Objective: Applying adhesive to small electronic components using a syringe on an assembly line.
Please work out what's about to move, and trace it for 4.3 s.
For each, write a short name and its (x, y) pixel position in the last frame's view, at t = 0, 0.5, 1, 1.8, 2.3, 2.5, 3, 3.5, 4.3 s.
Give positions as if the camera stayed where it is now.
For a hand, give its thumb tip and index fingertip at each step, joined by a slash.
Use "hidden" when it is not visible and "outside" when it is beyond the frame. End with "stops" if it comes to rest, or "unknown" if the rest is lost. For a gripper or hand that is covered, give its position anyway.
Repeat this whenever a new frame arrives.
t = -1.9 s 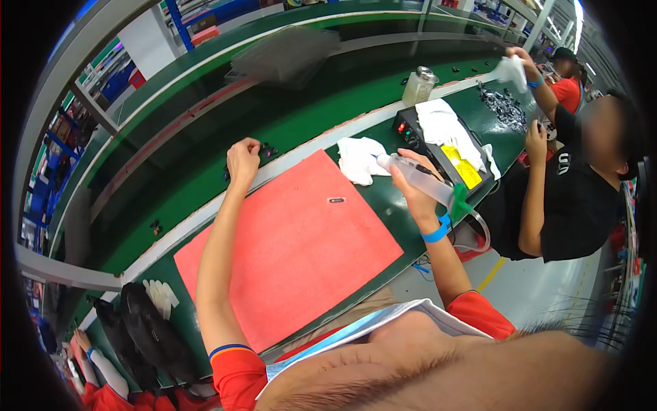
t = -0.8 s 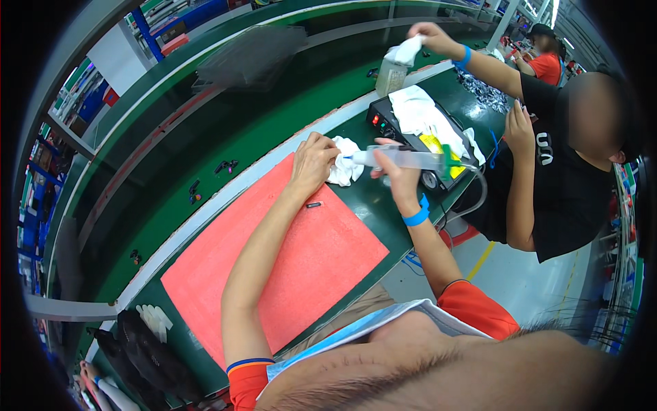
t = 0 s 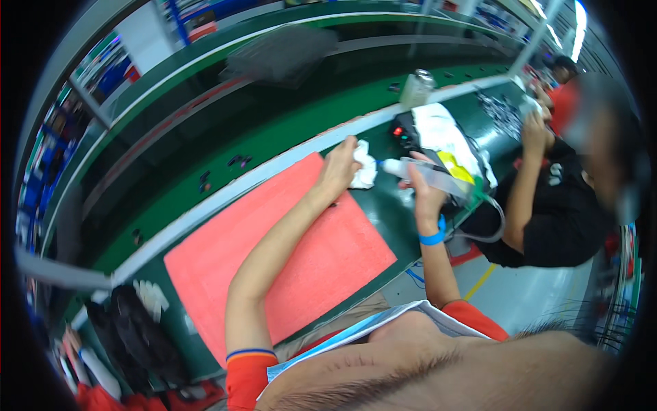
clear adhesive syringe with blue tip: (431, 178) (410, 190) (357, 201) (360, 214) (350, 223) (349, 226) (346, 227) (347, 227) (349, 220)
crumpled white wiping cloth: (362, 165) (348, 167) stops
small black earbud component: (204, 182) hidden hidden (254, 233) stops
left hand: (359, 163)/(360, 151) (226, 155)/(227, 149) (200, 173)/(197, 171) (275, 227)/(276, 227) (277, 231)/(277, 230) stops
right hand: (412, 166)/(414, 154) (398, 183)/(406, 151) (327, 198)/(329, 175) (331, 213)/(332, 187) (313, 227)/(316, 206) (312, 230)/(314, 209) (311, 229)/(310, 210) (311, 228)/(312, 210) (316, 222)/(317, 199)

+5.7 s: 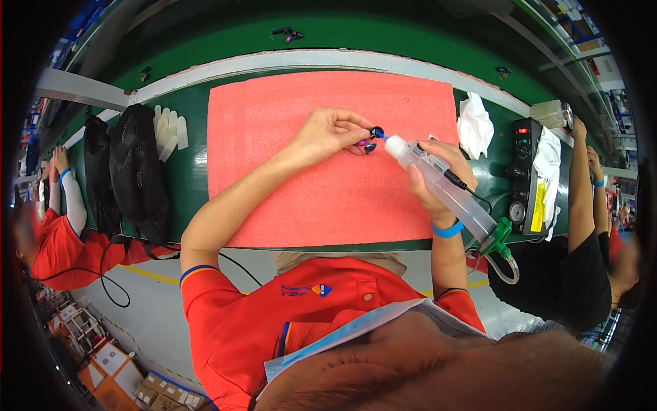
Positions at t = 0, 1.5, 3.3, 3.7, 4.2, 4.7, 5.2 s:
clear adhesive syringe with blue tip: (448, 191) (453, 186) (453, 180) (455, 182) (475, 190) (450, 195) (441, 189)
small black earbud component: (373, 138) (359, 145) (312, 40) stops
small black earbud component: (288, 34) (288, 34) (252, 39) (250, 42) (365, 71) (365, 128) (367, 131)
left hand: (367, 132)/(371, 128) (368, 129)/(373, 124) (238, 43)/(245, 34) (235, 44)/(241, 37) (350, 85)/(352, 89) (352, 140)/(355, 136) (349, 143)/(354, 134)
right hand: (411, 164)/(427, 144) (419, 164)/(442, 142) (431, 162)/(449, 142) (431, 163)/(453, 142) (460, 171)/(482, 148) (420, 178)/(440, 152) (409, 169)/(426, 146)

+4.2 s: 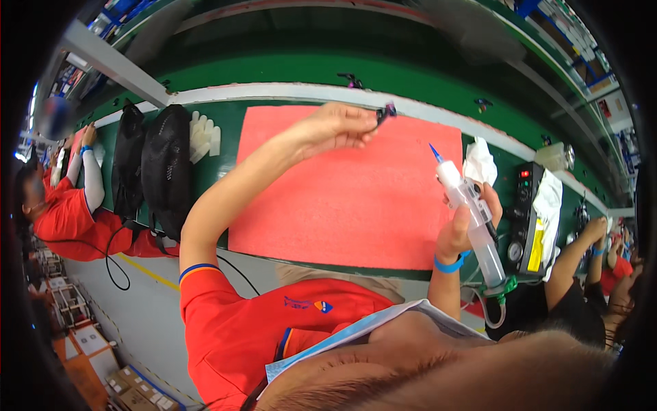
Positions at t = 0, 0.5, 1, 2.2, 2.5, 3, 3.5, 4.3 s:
clear adhesive syringe with blue tip: (473, 223) (450, 226) (442, 220) (448, 219) (462, 220) (471, 222) (471, 221) (495, 224)
small black earbud component: (386, 112) (380, 159) (378, 162) (376, 164) (382, 161) (390, 75) (349, 71) (349, 71)
left hand: (372, 123)/(374, 126) (368, 173)/(371, 170) (366, 175)/(371, 168) (367, 177)/(371, 170) (367, 172)/(372, 167) (376, 75)/(377, 70) (295, 70)/(301, 62) (402, 60)/(405, 56)
right hand: (460, 205)/(482, 185) (424, 209)/(443, 187) (415, 201)/(432, 182) (424, 204)/(438, 182) (446, 207)/(463, 179) (457, 204)/(474, 178) (456, 206)/(470, 180) (484, 197)/(500, 180)

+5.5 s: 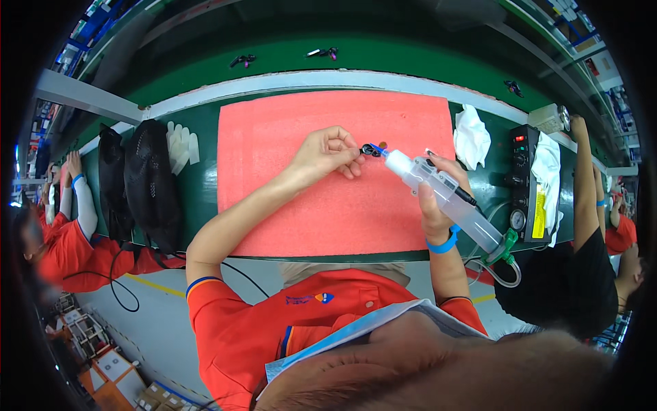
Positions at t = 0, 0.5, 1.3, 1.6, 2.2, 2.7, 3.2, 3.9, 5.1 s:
clear adhesive syringe with blue tip: (448, 200) (444, 201) (437, 198) (435, 199) (438, 198) (452, 205) (440, 209) (434, 206) (446, 215)
small black earbud component: (372, 150) (373, 151) (373, 151) (374, 152) (374, 152) (371, 149) (360, 155) stops
right hand: (418, 183)/(435, 157) (413, 182)/(430, 157) (405, 180)/(421, 158) (405, 180)/(420, 158) (407, 179)/(420, 159) (423, 188)/(446, 163) (408, 192)/(426, 169) (403, 189)/(418, 167) (419, 201)/(447, 178)

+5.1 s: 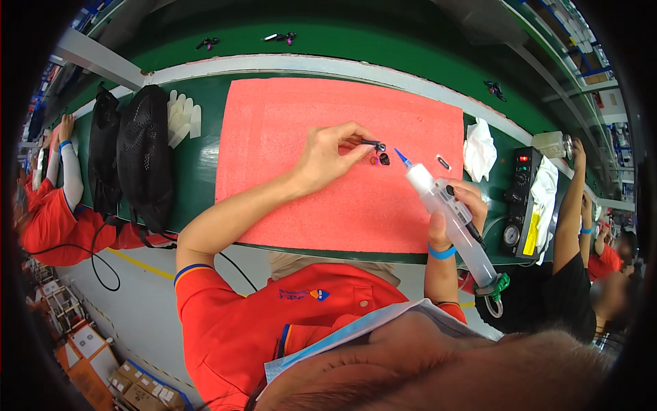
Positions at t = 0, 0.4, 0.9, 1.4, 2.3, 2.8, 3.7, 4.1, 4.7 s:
clear adhesive syringe with blue tip: (454, 222) (455, 216) (494, 223) (499, 222) (507, 214) (481, 203) (447, 213) (449, 213) (471, 219)
small black earbud component: (378, 152) (375, 150) (402, 80) (233, 40) stops
small black earbud component: (495, 89) (495, 89) (495, 89) (495, 89) (466, 77) (403, 144) (397, 155) (397, 156) (391, 165)
left hand: (369, 147)/(371, 138) (365, 145)/(367, 136) (386, 71)/(384, 63) (438, 57)/(443, 54) (457, 73)/(455, 68) (384, 137)/(384, 134) (381, 156)/(379, 155) (380, 157)/(379, 155) (382, 157)/(388, 156)
right hand: (429, 205)/(459, 187) (431, 196)/(459, 176) (486, 200)/(512, 188) (499, 205)/(517, 190) (508, 193)/(517, 181) (476, 184)/(485, 165) (421, 191)/(439, 172) (423, 191)/(440, 172) (459, 210)/(478, 184)

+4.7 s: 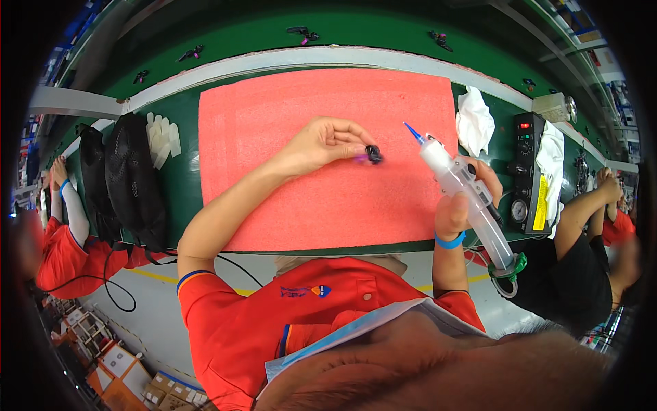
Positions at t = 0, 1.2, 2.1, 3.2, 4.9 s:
clear adhesive syringe with blue tip: (469, 202) (436, 213) (498, 157) (489, 183) (489, 183)
small white wipe: (557, 221) (557, 221) (557, 221) (556, 210) (560, 121)
left hand: (364, 145)/(370, 143) (362, 149)/(368, 142) (355, 132)/(360, 125) (356, 134)/(361, 128) (355, 142)/(359, 133)
right hand: (452, 197)/(472, 163) (408, 190)/(425, 168) (512, 157)/(487, 156) (563, 203)/(565, 215) (552, 122)/(566, 105)

